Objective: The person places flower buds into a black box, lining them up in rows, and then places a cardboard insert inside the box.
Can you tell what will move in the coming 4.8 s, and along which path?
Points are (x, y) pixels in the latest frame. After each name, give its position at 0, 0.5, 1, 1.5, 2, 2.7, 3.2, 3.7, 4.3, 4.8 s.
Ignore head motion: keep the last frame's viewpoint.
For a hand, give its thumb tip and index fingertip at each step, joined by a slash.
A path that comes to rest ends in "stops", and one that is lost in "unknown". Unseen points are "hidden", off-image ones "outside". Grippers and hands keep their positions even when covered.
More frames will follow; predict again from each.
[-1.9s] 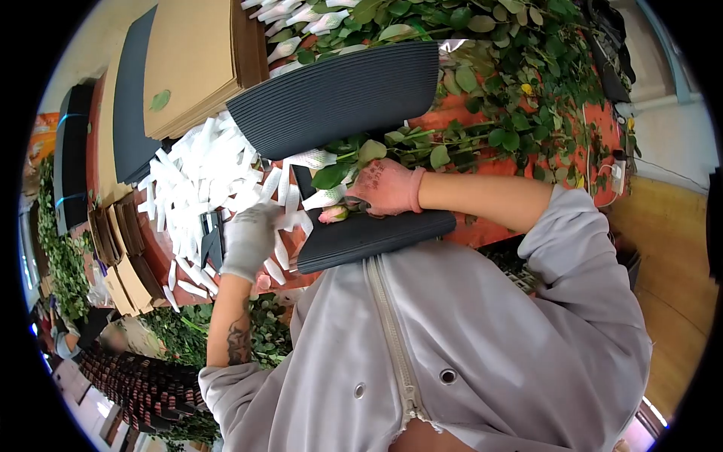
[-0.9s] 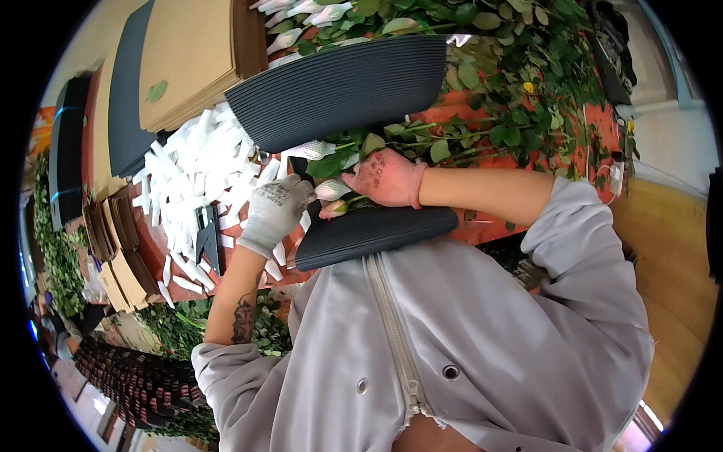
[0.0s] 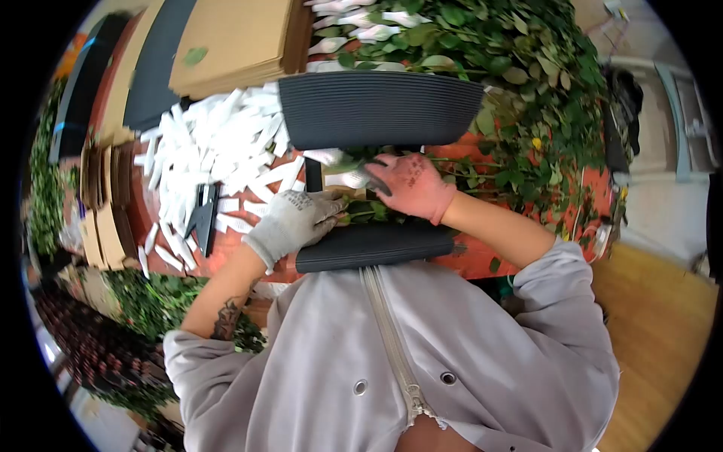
pink rose: (355, 180) (351, 186) (338, 182) (334, 181) (339, 187) (349, 186) (340, 186) stops
pink rose: (330, 157) (330, 157) (330, 157) (330, 157) (330, 157) (346, 159) (340, 166) (348, 164) (339, 168) hidden
white net bud sleeve: (345, 180) (339, 186) (327, 182) (325, 180) (326, 186) hidden hidden hidden hidden hidden
white net bud sleeve: (323, 156) (323, 156) (323, 156) (323, 156) (323, 156) (337, 160) (329, 167) (342, 165) (264, 180) hidden
left hand: (335, 221)/(340, 207) (332, 224)/(337, 213) (330, 221)/(338, 210) (291, 182)/(295, 176) (334, 206)/(335, 195) (332, 208)/(339, 200) (322, 192)/(325, 181) (315, 174)/(326, 153) (264, 183)/(269, 172) (337, 192)/(343, 168)
right hand: (381, 193)/(370, 167) (375, 185)/(369, 174) (370, 191)/(356, 173) (372, 188)/(357, 174) (363, 203)/(352, 183) (367, 170)/(354, 155) (368, 182)/(355, 164) (369, 177)/(361, 153) (364, 172)/(354, 157) (473, 59)/(462, 22)

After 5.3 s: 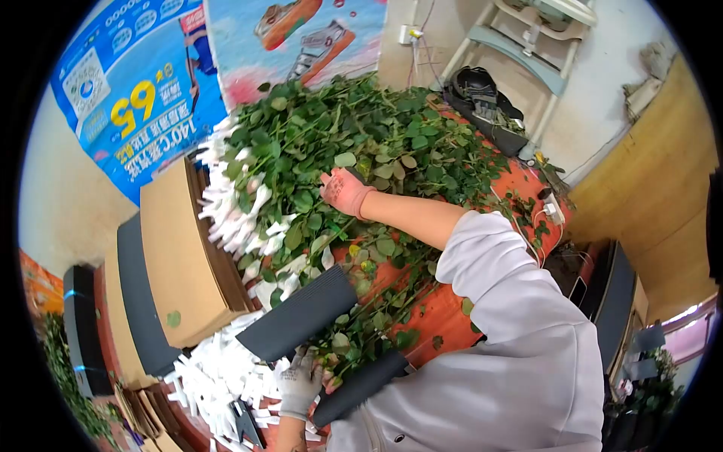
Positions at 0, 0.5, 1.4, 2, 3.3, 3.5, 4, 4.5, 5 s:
pink rose: (322, 183) (518, 16) (306, 347) (314, 338) (306, 345) (309, 340) (305, 342) (303, 346) (301, 346)
white net bud sleeve: hidden hidden (297, 354) (307, 344) (298, 354) (301, 347) (236, 368) hidden hidden
left hand: (319, 368)/(310, 349) (321, 369)/(309, 347) (334, 381)/(314, 359) (333, 382)/(317, 363) (299, 366)/(292, 357) (291, 356)/(290, 353) (251, 382)/(247, 373) (322, 380)/(317, 368) (278, 385)/(269, 377)
right hand: (331, 185)/(334, 185) (519, 23)/(533, 7) (328, 361)/(312, 352) (332, 338)/(315, 332) (322, 344)/(313, 341) (326, 340)/(316, 335) (328, 339)/(317, 335) (332, 352)/(319, 347) (341, 374)/(335, 362)

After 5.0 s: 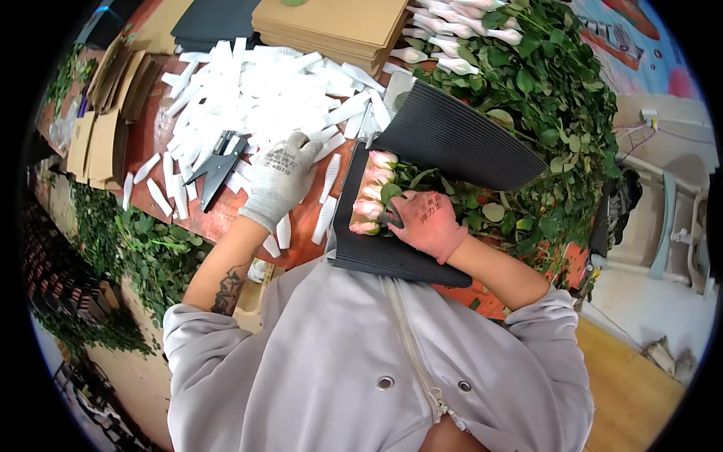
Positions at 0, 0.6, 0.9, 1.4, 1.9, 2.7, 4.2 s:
left hand: (320, 167)/(320, 150) (372, 216)/(371, 206) (360, 208)/(361, 200) (358, 222)/(358, 210) (351, 191)/(349, 186) (348, 197)/(346, 183) (364, 219)/(365, 204)
right hand: (393, 225)/(401, 210) (391, 240)/(394, 223) (392, 235)/(392, 220) (395, 225)/(402, 210) (404, 228)/(409, 218) (400, 224)/(406, 219) (380, 232)/(388, 221)

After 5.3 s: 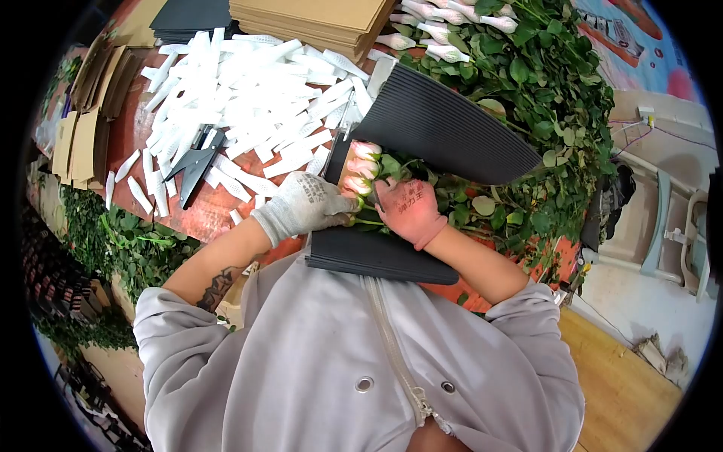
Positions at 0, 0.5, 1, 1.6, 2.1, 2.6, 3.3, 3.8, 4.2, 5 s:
black corrugated sheet: (192, 15) (192, 15) (192, 15) outside outside (580, 147) (439, 130) (485, 103) (427, 125) (428, 125)
left hand: (345, 221)/(350, 207) (351, 220)/(353, 206) (343, 220)/(364, 179) (180, 18)/(158, 16) outside (351, 186)/(346, 142) (341, 190)/(324, 210) (437, 196)/(458, 145) (133, 59)/(123, 48) (320, 225)/(372, 183)
right hand: (380, 207)/(387, 194) (375, 200)/(380, 187) (379, 199)/(381, 171) (382, 217)/(383, 189) (384, 220)/(383, 189) (547, 245)/(560, 200) (425, 276)/(417, 245) (376, 232)/(357, 213) (380, 233)/(362, 216) (375, 224)/(365, 177)

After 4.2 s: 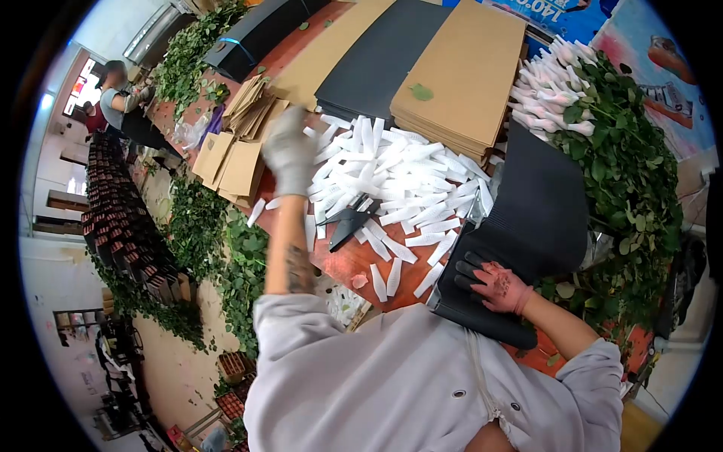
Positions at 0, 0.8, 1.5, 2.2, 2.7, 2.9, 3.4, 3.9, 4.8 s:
brown cardboard insert: hidden (480, 261) (510, 276) (481, 270) (484, 269) (486, 267) (482, 268) (495, 274) (495, 274)
bunch of netted roses: hidden hidden hidden hidden hidden hidden hidden (590, 94) (608, 114)
left hand: (319, 124)/(308, 111) (459, 275)/(489, 259) (450, 280)/(452, 240) (448, 281)/(453, 237) (469, 293)/(479, 264) (468, 292)/(479, 264) (472, 298)/(485, 257) (556, 286)/(556, 260) (564, 125)/(564, 112)
right hand: (483, 304)/(472, 288) (482, 294)/(480, 257) (520, 283)/(514, 262) (497, 269)/(502, 274) (496, 272)/(506, 269) (495, 276)/(503, 268) (498, 275)/(499, 259) (596, 116)/(593, 110) (613, 121)/(605, 114)

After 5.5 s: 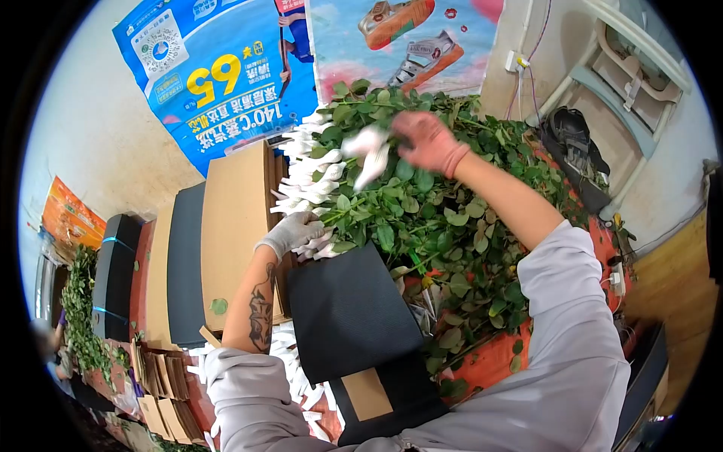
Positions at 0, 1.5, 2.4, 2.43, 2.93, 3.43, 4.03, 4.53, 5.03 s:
bunch of netted roses: (401, 153) (369, 146) (581, 60) (596, 63) (622, 82) (656, 91) (684, 124) hidden (445, 376)
single netted rose: hidden hidden (457, 130) (451, 160) (469, 292) (478, 203) (349, 180) hidden hidden
left hand: (326, 229)/(319, 226) (325, 151)/(327, 148) (352, 163)/(333, 129) (361, 160)/(342, 124) (480, 295)/(458, 231) (479, 217)/(476, 207) (333, 186)/(332, 178) (346, 184)/(333, 150) (248, 336)/(237, 311)
right hand: (402, 145)/(394, 130) (362, 153)/(343, 137) (559, 28)/(548, 2) (571, 29)/(556, 4) (626, 38)/(618, 17) unknown

